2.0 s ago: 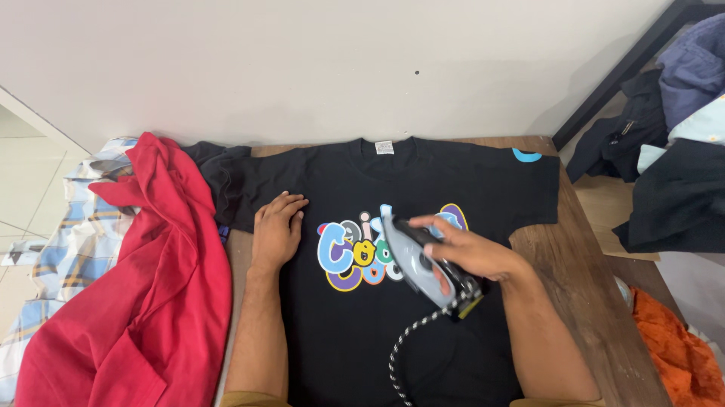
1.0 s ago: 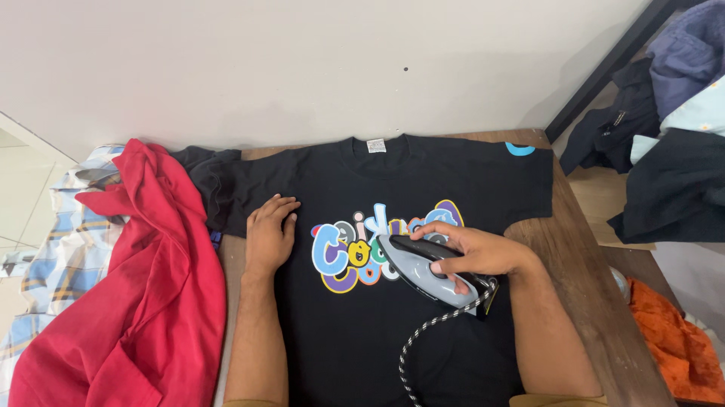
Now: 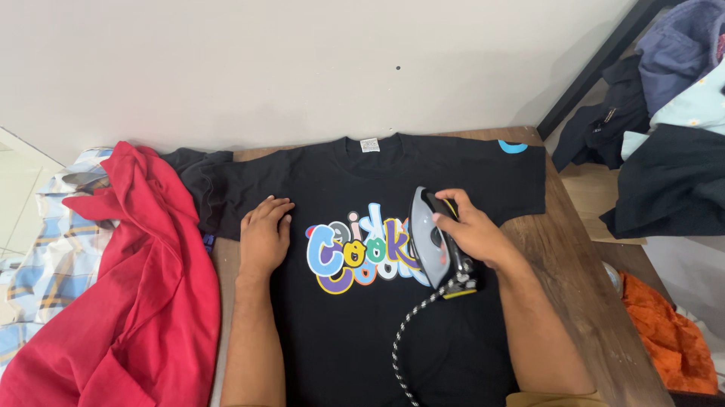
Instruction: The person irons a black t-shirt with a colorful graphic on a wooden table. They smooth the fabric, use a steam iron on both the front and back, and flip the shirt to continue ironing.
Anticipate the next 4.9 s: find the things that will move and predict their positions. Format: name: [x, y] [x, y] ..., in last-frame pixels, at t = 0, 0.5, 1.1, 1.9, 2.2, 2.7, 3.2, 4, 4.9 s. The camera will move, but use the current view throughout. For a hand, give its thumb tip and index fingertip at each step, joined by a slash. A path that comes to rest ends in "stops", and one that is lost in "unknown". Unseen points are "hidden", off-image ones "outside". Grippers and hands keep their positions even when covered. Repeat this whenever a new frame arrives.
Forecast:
grey and black steam iron: [441, 243] [440, 229] [438, 213] [436, 210] [437, 210] [424, 251] [416, 231] [418, 232] [439, 299]
left hand: [288, 218]/[290, 206] [373, 238]/[365, 211] [374, 238]/[367, 212] [373, 237]/[366, 210] [371, 236]/[365, 209] [365, 232]/[363, 206] [364, 235]/[358, 212] [351, 242]/[348, 223] [346, 244]/[348, 229]
right hand: [434, 215]/[437, 196] [437, 199]/[443, 183] [435, 180]/[440, 164] [431, 181]/[438, 165] [432, 180]/[438, 165] [412, 227]/[414, 206] [462, 212]/[462, 199] [431, 269]/[443, 221] [424, 389]/[414, 376]

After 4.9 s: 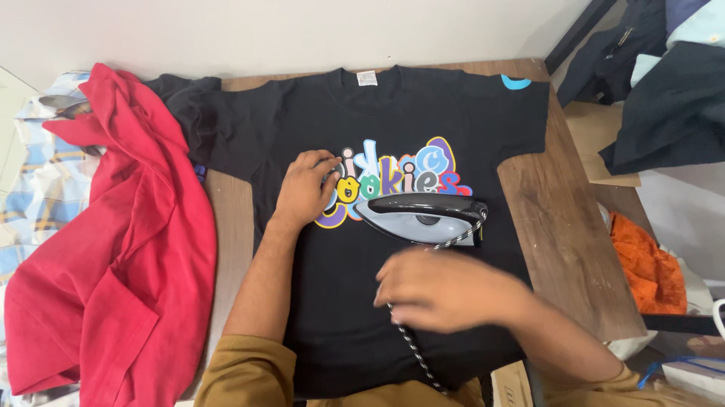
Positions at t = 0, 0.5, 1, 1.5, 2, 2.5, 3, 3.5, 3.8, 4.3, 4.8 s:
grey and black steam iron: [425, 218] [425, 218] [420, 282] [409, 286] [381, 342] [366, 198] [307, 162] [303, 158] [307, 160] [320, 179] [381, 162]
left hand: [336, 175]/[338, 161] [338, 177]/[340, 163] [338, 176]/[340, 161] [335, 176]/[338, 161] [324, 171]/[326, 152] [272, 140]/[270, 124] [251, 141]/[255, 123] [255, 138]/[264, 122] [265, 142]/[269, 121] [277, 145]/[279, 125] [325, 170]/[311, 143]
right hand: [406, 300]/[397, 289] [464, 325]/[442, 314] [438, 298]/[416, 268] [415, 298]/[396, 269] [391, 364]/[364, 337] [353, 192]/[345, 164] [290, 140]/[296, 119] [283, 133]/[292, 110] [287, 134]/[297, 112] [302, 151]/[308, 126] [372, 136]/[377, 116]

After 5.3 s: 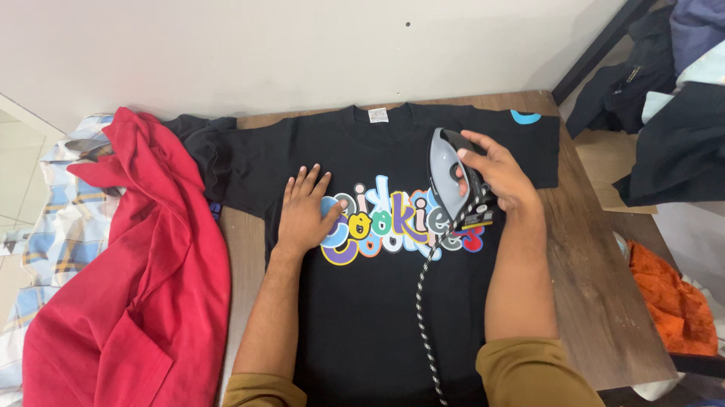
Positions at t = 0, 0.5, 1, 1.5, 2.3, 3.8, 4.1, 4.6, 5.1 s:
grey and black steam iron: [458, 181] [455, 159] [456, 163] [456, 163] [495, 173] [537, 158] [527, 149] [394, 179] [392, 177]
left hand: [344, 202]/[327, 174] [343, 203]/[326, 174] [344, 203]/[327, 175] [343, 203]/[326, 176] [341, 203]/[325, 175] [339, 202]/[323, 175] [310, 187]/[296, 171] [245, 185]/[225, 172] [233, 159]/[202, 152]
right hand: [460, 155]/[459, 136] [462, 128]/[467, 115] [507, 148]/[522, 131] [519, 142]/[552, 124] [498, 149]/[497, 130] [552, 130]/[556, 116] [537, 122]/[544, 106] [396, 153]/[392, 134] [392, 150]/[386, 132]

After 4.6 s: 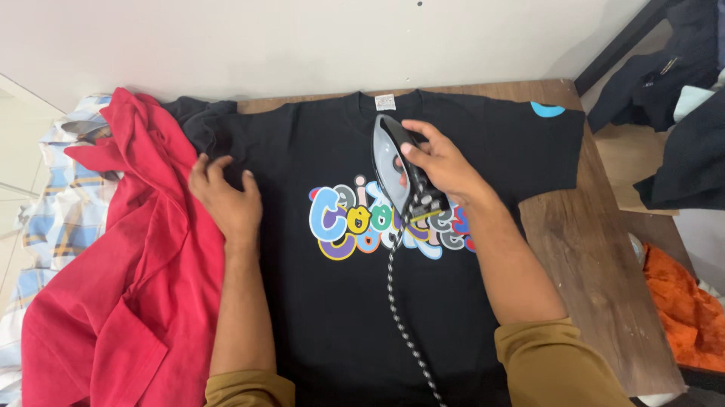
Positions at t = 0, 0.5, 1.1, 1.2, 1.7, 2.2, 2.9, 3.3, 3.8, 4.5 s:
grey and black steam iron: [403, 171] [402, 168] [438, 146] [440, 148] [342, 199] [329, 157] [328, 180] [338, 172] [364, 177] [421, 218]
left hand: [247, 173]/[226, 160] [236, 145]/[205, 137] [361, 145]/[359, 137] [341, 146]/[344, 140] [296, 168]/[296, 146] [295, 170]/[295, 148] [295, 170]/[297, 149] [295, 168]/[295, 149] [320, 171]/[285, 146] [317, 169]/[286, 144]
right hand: [406, 146]/[403, 124] [402, 142]/[397, 121] [452, 122]/[449, 101] [452, 123]/[451, 101] [349, 185]/[344, 153] [318, 134]/[313, 113] [313, 153]/[308, 136] [323, 147]/[325, 128] [360, 151]/[358, 133] [430, 204]/[410, 167]

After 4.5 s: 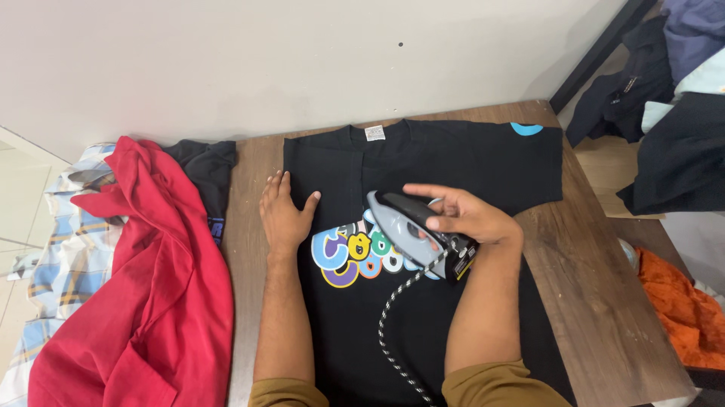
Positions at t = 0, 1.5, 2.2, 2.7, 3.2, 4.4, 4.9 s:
grey and black steam iron: [419, 235] [368, 275] [367, 280] [382, 248] [472, 176] [450, 190] [460, 195]
left hand: [316, 195]/[284, 174] [313, 199]/[294, 176] [315, 198]/[295, 175] [316, 196]/[297, 172] [401, 219]/[419, 195] [410, 224]/[422, 213] [415, 222]/[422, 214]
right hand: [427, 221]/[405, 187] [550, 157]/[565, 157] [342, 254]/[346, 227] [371, 241]/[353, 200] [471, 169]/[477, 128] [459, 175]/[445, 154] [469, 177]/[457, 157]

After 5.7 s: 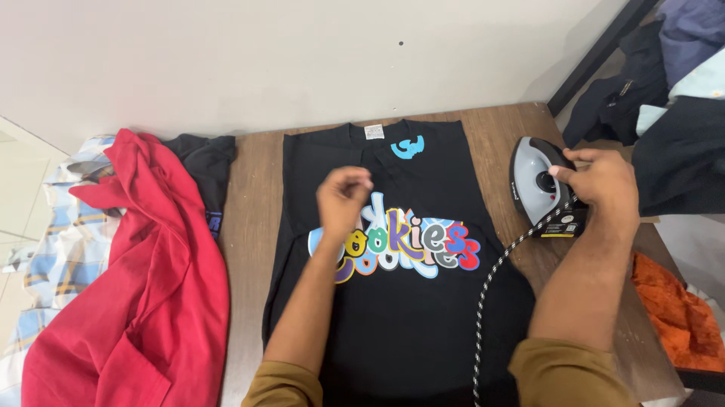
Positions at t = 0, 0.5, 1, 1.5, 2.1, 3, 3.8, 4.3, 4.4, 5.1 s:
grey and black steam iron: [546, 188] [550, 196] [550, 196] [550, 196] [550, 196] [550, 196] [542, 198] [452, 310] [449, 295] [439, 278]
black t-shirt with colorful graphic: [390, 275] [389, 273] [394, 255] [387, 111] [378, 221] [402, 260] stops
left hand: [366, 183]/[363, 173] [308, 155]/[285, 135] [288, 111]/[275, 101] [197, 130]/[170, 124] [280, 328]/[285, 308] [348, 199]/[320, 171] [460, 393]/[486, 355] [378, 281]/[379, 280] [365, 259]/[367, 259] [480, 406]/[475, 406]
right hand: [551, 174]/[570, 154] [446, 154]/[450, 111] [461, 104]/[470, 84] [531, 134]/[571, 133] [485, 287]/[469, 271] [422, 228]/[422, 180] [538, 185]/[540, 147] [467, 300]/[427, 269] [457, 289]/[427, 250] [454, 252]/[449, 211]

